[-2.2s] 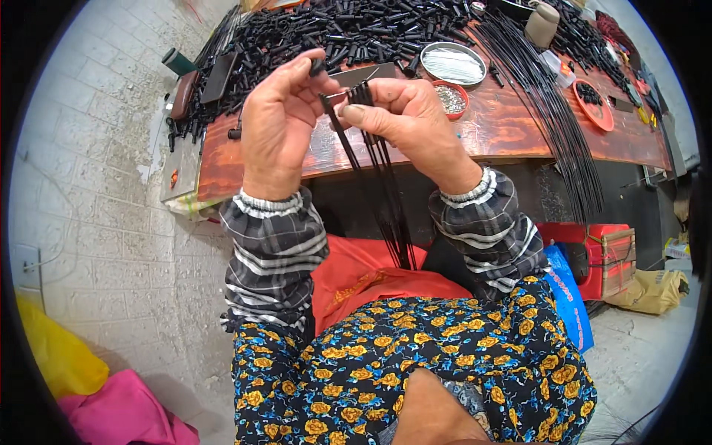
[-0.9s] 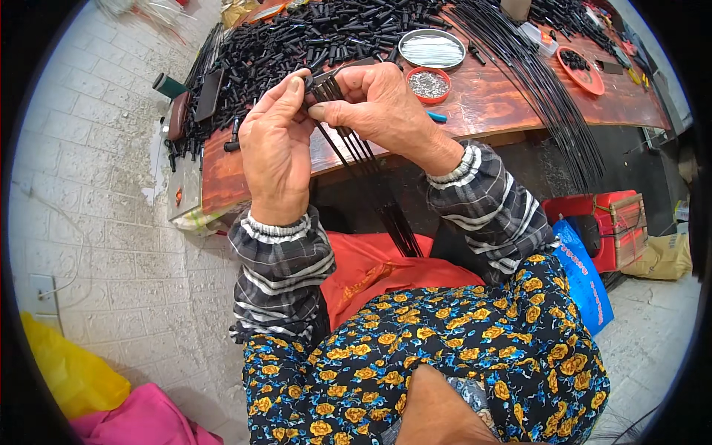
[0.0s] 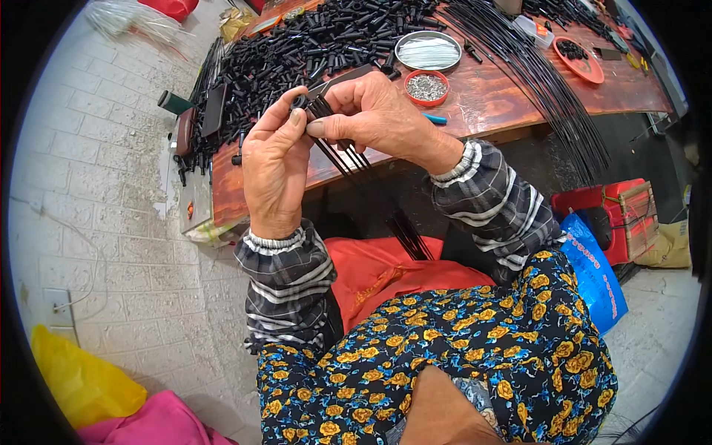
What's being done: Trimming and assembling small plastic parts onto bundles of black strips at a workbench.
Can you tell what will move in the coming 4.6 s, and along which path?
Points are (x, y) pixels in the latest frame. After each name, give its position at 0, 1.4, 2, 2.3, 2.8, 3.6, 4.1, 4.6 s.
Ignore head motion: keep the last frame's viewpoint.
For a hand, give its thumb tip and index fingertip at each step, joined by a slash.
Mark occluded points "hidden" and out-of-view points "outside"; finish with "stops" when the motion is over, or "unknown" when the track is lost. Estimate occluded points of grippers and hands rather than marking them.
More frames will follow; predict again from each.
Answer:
bundle of thin black ribs: (365, 178) (360, 189) (362, 219) (365, 197) (381, 181) (381, 174) (359, 164) (377, 193)
black plastic ring hub: (300, 102) (297, 127) (296, 164) (304, 126) (335, 92) (346, 92) (297, 81) (350, 171)
left hand: (295, 111)/(301, 89) (284, 144)/(310, 105) (279, 184)/(318, 140) (296, 144)/(308, 104) (318, 114)/(320, 102) (337, 108)/(338, 97) (314, 93)/(317, 74) (325, 172)/(374, 174)
right hand: (313, 130)/(341, 133) (316, 144)/(345, 150) (314, 186)/(338, 187) (324, 149)/(329, 148) (339, 109)/(350, 124) (356, 113)/(357, 130) (351, 170)/(347, 164) (372, 213)/(367, 208)

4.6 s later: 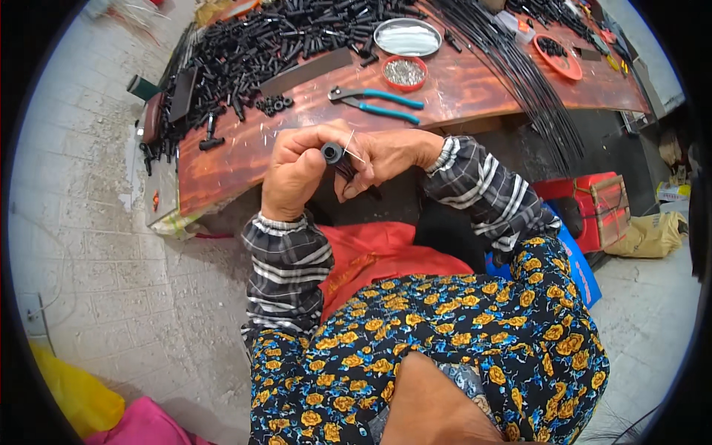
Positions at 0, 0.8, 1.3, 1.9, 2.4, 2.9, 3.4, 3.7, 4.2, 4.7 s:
bundle of thin black ribs: (356, 178) (346, 186) (340, 186) (335, 207) (322, 212) (328, 220) (327, 223) (333, 227) (331, 230) (327, 231)
black plastic ring hub: (332, 152) (320, 147) (319, 148) (309, 167) (302, 181) (297, 181) (298, 189) (310, 196) (312, 201) (304, 205)
blue-handled end nippers: (369, 101) (369, 101) (369, 101) (369, 101) (363, 101) (358, 182) (342, 172) (351, 171) (355, 178) (353, 186)
left hand: (307, 152)/(354, 157) (295, 148)/(333, 148) (297, 141)/(329, 150) (311, 168)/(328, 175) (282, 184)/(322, 182) (267, 176)/(310, 167) (265, 178)/(318, 162) (281, 185)/(327, 170) (346, 205)/(335, 174) (342, 210)/(334, 183)
right hand: (348, 200)/(342, 195) (335, 139)/(343, 146) (342, 141)/(339, 129) (351, 133)/(357, 117) (366, 108)/(377, 95) (361, 208)/(352, 201) (370, 170)/(343, 147) (376, 154)/(356, 142) (396, 183)/(367, 160) (385, 199)/(363, 165)

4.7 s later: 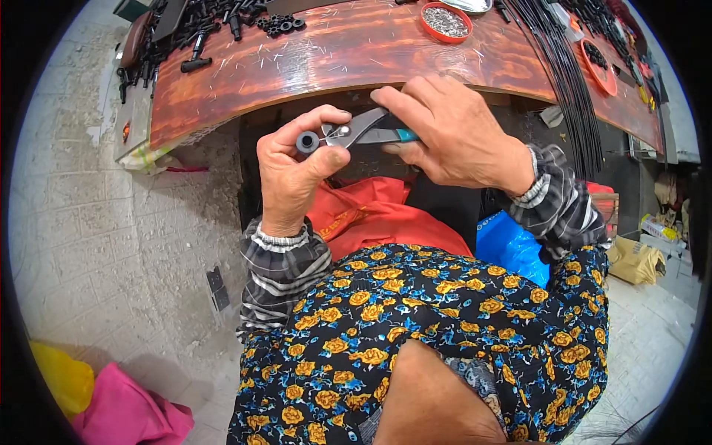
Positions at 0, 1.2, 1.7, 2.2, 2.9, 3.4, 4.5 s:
bundle of thin black ribs: (330, 180) (341, 170) (339, 167) (337, 163) (367, 123) (368, 129) (401, 140)
black plastic ring hub: (307, 142) (317, 129) (316, 112) (311, 107) (326, 84) (335, 89) (359, 83)
blue-handled end nippers: (370, 129) (380, 134) (371, 111) (372, 102) (435, 6) outside (486, 52)
left hand: (356, 157)/(349, 121) (262, 93)/(356, 116) (262, 81)/(348, 95) (261, 80)/(338, 88) (300, 89)/(357, 91) (323, 96)/(361, 89) (393, 87)/(390, 84)
right hand: (405, 153)/(389, 107) (410, 167)/(399, 148) (404, 125)/(381, 74) (374, 120)/(400, 115) (460, 24)/(462, 20) (456, 22)/(455, 13) (421, 82)/(417, 68)

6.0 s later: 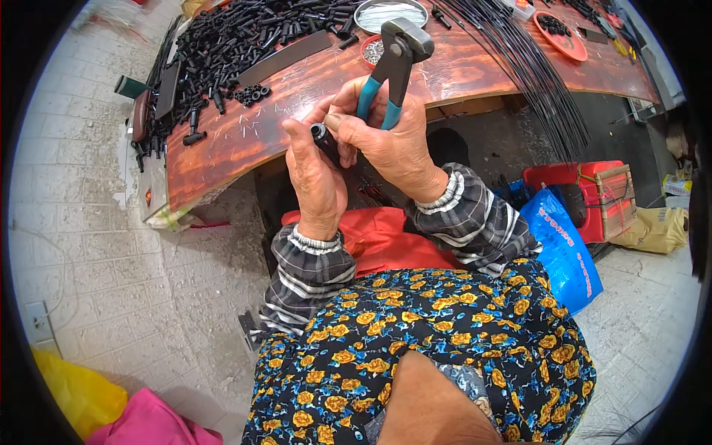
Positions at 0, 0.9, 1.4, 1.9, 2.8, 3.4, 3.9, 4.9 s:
bundle of thin black ribs: (354, 175) (354, 176) (350, 179) (347, 185) (321, 195) (319, 196) (310, 207) (289, 186)
black plastic ring hub: (318, 132) (324, 129) (320, 132) (321, 141) (284, 156) (284, 159) (275, 168) (249, 157)
blue-handled end nippers: (389, 78) (396, 71) (389, 72) (356, 84) (331, 141) (331, 146) (326, 156) (325, 112)
left hand: (276, 124)/(332, 102) (288, 121)/(339, 103) (283, 120)/(336, 104) (291, 122)/(345, 107) (243, 143)/(317, 126) (247, 147)/(320, 136) (238, 155)/(309, 139) (212, 155)/(267, 119)
right hand: (331, 120)/(333, 108) (338, 117)/(341, 106) (338, 121)/(337, 111) (334, 133)/(332, 126) (370, 135)/(353, 114) (361, 133)/(373, 122) (360, 155)/(363, 140) (349, 121)/(362, 108)

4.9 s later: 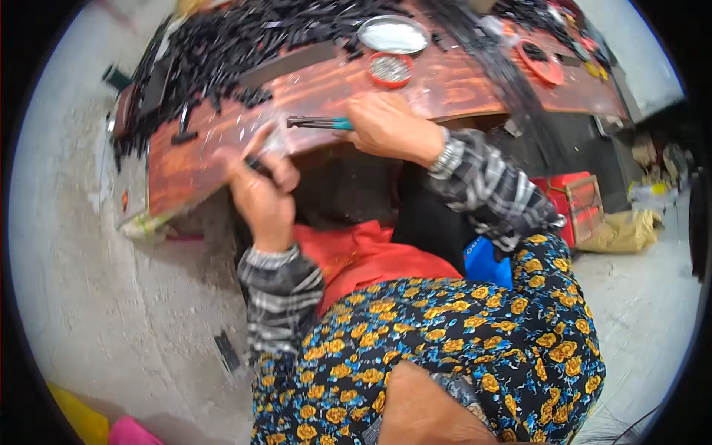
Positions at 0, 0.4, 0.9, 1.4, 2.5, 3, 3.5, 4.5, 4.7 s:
bundle of thin black ribs: (291, 195) (168, 263) (188, 308) (238, 247) hidden hidden hidden hidden hidden
black plastic ring hub: (251, 162) (81, 332) hidden hidden hidden hidden hidden hidden hidden
blue-handled end nippers: (327, 123) (332, 105) stops
bundle of long black ribs: (512, 89) (512, 89) (484, 60) (476, 43) (500, 38) (502, 4) (495, 25) (161, 119) (165, 98)
left hand: (213, 156)/(271, 125) (82, 359)/(69, 299) (141, 276)/(148, 263) (232, 274)/(231, 274) (323, 315)/(324, 317) (285, 298)/(291, 294) (241, 226)/(241, 217) (335, 149)/(356, 133) (346, 154)/(357, 132)
right hand: (349, 134)/(361, 122) (387, 65)/(396, 63) (464, 64)/(476, 56) (482, 61)/(494, 56) (522, 21)/(528, 30) outside outside (349, 47)/(328, 25) (339, 28)/(336, 13)

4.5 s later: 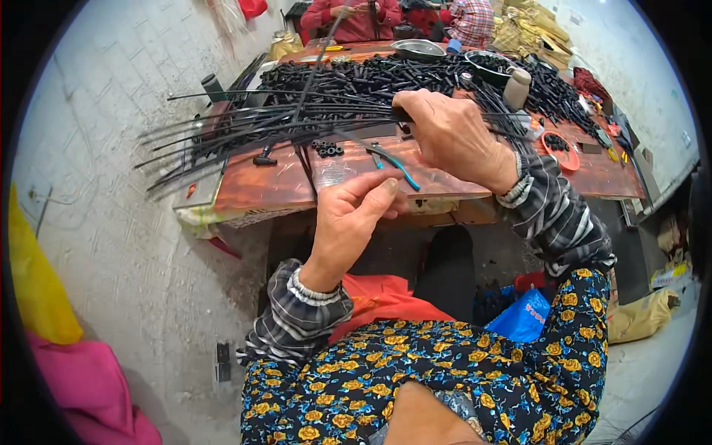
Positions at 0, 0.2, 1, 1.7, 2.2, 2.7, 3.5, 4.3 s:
bundle of long black ribs: (328, 120) (334, 112) (286, 99) (275, 109) (231, 139) (204, 168) (240, 214) (255, 215)
small bunch of black ribs: hidden hidden hidden hidden (342, 31) (350, 35) (293, 119) (269, 150)
left hand: (391, 180)/(405, 177) (396, 187)/(406, 179) (317, 132)/(325, 114) (298, 118)/(311, 118) (245, 140)/(256, 139) (211, 152)/(218, 164) (242, 186)/(242, 184) (261, 181)/(257, 173)
right hand: (410, 124)/(400, 107) (406, 110)/(406, 100) (338, 133)/(345, 146) (337, 143)/(332, 135) (402, 61)/(393, 72) (362, 79)/(352, 101) (303, 156)/(304, 165) (284, 198)/(282, 198)

